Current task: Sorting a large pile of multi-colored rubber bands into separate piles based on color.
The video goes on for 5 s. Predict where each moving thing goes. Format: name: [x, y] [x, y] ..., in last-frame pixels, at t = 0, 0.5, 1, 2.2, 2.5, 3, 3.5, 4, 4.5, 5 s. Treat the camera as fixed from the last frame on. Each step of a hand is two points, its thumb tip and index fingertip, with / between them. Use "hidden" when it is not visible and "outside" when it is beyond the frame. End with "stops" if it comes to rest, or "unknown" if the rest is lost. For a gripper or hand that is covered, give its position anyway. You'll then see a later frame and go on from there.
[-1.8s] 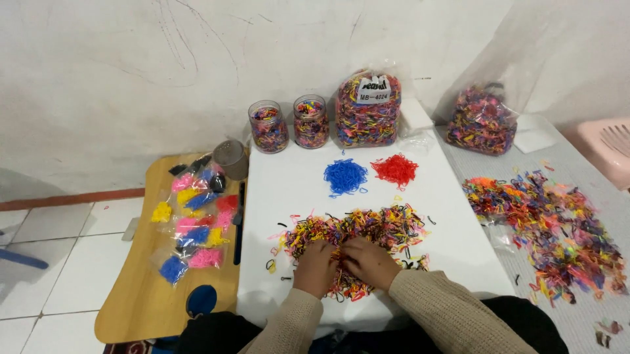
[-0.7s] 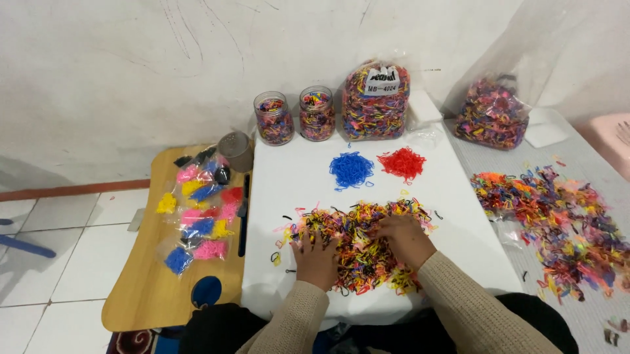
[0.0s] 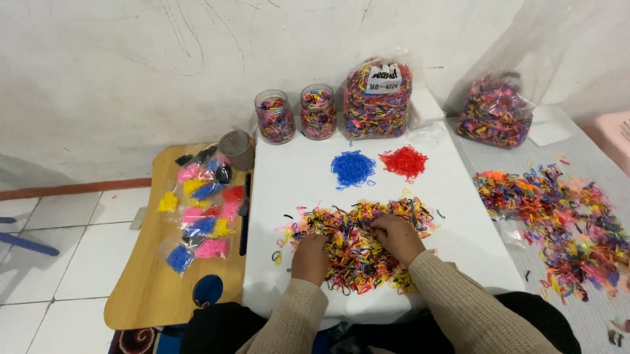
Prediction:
left hand: [322, 249]/[326, 238] [351, 262]/[345, 249] [339, 248]/[338, 253] [323, 245]/[313, 232] [301, 257]/[297, 241] [307, 256]/[305, 242] [331, 253]/[326, 236] [344, 240]/[342, 232] [359, 258]/[359, 259] [349, 238]/[344, 228]
right hand: [378, 230]/[371, 227] [364, 247]/[352, 243] [374, 228]/[370, 228] [424, 255]/[418, 253] [424, 291]/[440, 282] [430, 298]/[429, 295] [429, 229]/[427, 221] [409, 222]/[408, 217] [386, 216]/[380, 210] [367, 227]/[367, 223]

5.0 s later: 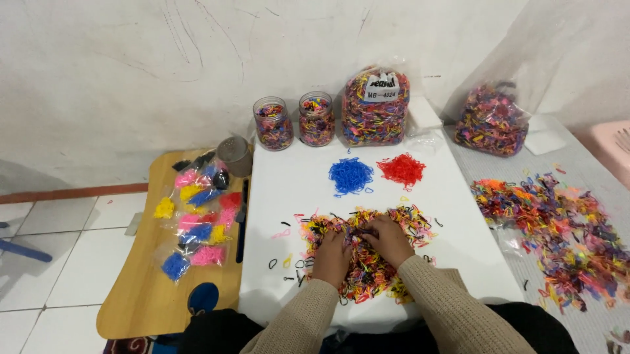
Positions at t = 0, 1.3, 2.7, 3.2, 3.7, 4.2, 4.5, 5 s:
left hand: [348, 246]/[342, 236] [351, 245]/[351, 239] [353, 242]/[353, 237] [353, 241]/[354, 234] [354, 242]/[356, 235] [357, 245]/[360, 236] [351, 245]/[353, 234] [363, 245]/[358, 250]

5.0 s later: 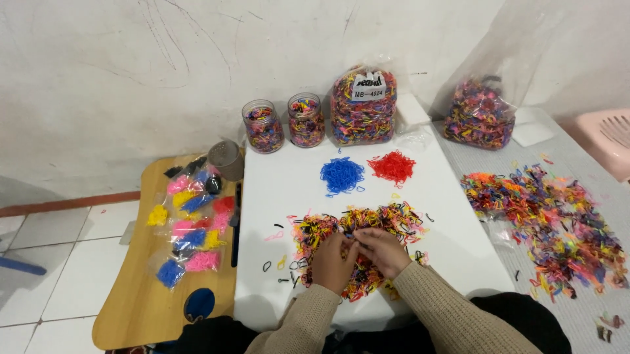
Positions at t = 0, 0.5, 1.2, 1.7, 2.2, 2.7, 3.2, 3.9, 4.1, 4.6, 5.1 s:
blue rubber band: [350, 237] [349, 240] [353, 214] [331, 212] [332, 222] [340, 167] hidden hidden hidden hidden hidden
left hand: [354, 243]/[349, 248] [347, 243]/[343, 253] [334, 239]/[336, 233] [334, 226]/[333, 220] [328, 235]/[327, 235] [326, 256]/[330, 245] [329, 269]/[335, 257] [336, 250]/[336, 244] [333, 248]/[334, 244] [336, 241]/[334, 244] [338, 238]/[341, 241]
right hand: [360, 233]/[354, 237] [357, 238]/[354, 239] [359, 216]/[359, 216] [338, 208]/[337, 208] [341, 222]/[339, 218] [340, 169]/[336, 159] [356, 236]/[351, 235] [364, 237]/[361, 229] [365, 238]/[360, 232] [358, 246]/[355, 239] [361, 237]/[353, 237]

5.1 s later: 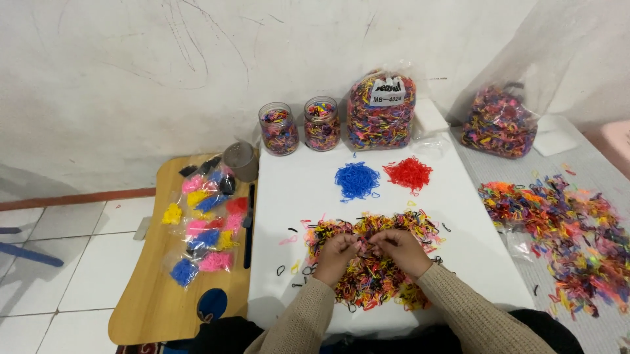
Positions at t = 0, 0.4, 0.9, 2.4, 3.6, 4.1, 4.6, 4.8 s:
right hand: [379, 242]/[371, 242] [366, 246]/[366, 241] [374, 237]/[370, 237] [376, 240]/[375, 243] [370, 240]/[367, 239] stops

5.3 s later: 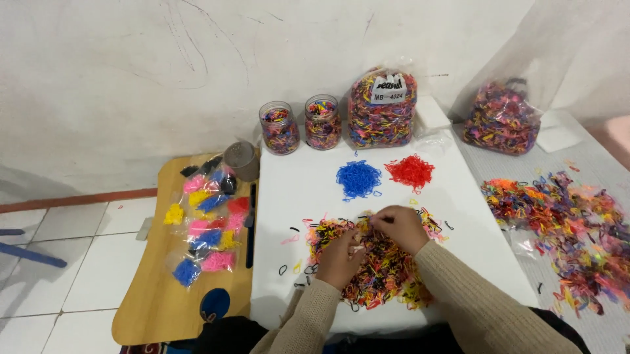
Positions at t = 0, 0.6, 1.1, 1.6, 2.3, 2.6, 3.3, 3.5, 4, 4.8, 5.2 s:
red rubber band: [371, 218] [390, 168] hidden hidden hidden hidden hidden hidden hidden hidden hidden
left hand: [363, 250]/[357, 232] [328, 291]/[330, 253] [340, 290]/[346, 252] [348, 268]/[347, 249] [343, 263]/[346, 266] [341, 268]/[343, 266] [356, 261]/[353, 261] [359, 257]/[359, 260] [362, 255]/[360, 250] [368, 279]/[374, 268] [358, 268]/[360, 258]
right hand: [373, 221]/[373, 222] [391, 172]/[389, 167] [448, 223]/[447, 217] [413, 239]/[406, 224] [384, 262]/[379, 256] [382, 255]/[382, 255] [394, 240]/[390, 231] [375, 255]/[368, 248] [371, 258]/[367, 252] [403, 214]/[398, 207] [376, 263]/[370, 254]

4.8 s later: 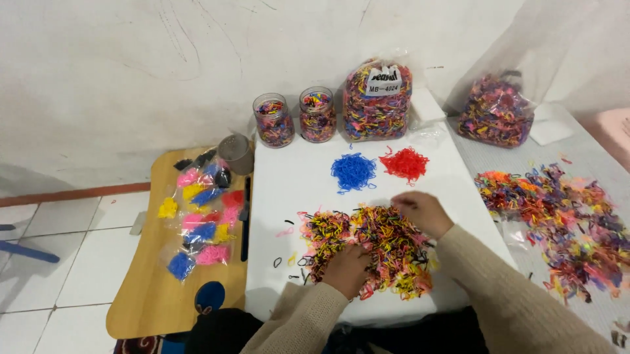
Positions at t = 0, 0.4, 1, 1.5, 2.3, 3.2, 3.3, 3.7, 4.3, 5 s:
red rubber band: hidden hidden hidden hidden hidden [371, 259] [371, 259] [366, 257] [416, 162] hidden
left hand: [363, 272]/[369, 261] [352, 261]/[355, 252] [350, 264]/[351, 259] [337, 251]/[342, 250] [343, 268]/[347, 261] [342, 265]/[343, 263] [342, 261]/[346, 256] [372, 264]/[366, 242] [374, 281]/[374, 268] [356, 258]/[357, 253]
right hand: [398, 207]/[393, 200] [371, 256]/[365, 248] [362, 280]/[366, 271] [375, 258]/[370, 257] [388, 241]/[381, 229] [369, 270]/[370, 267] [369, 267]/[369, 263] [372, 260]/[371, 260] [419, 169]/[419, 154] [414, 280]/[412, 276]

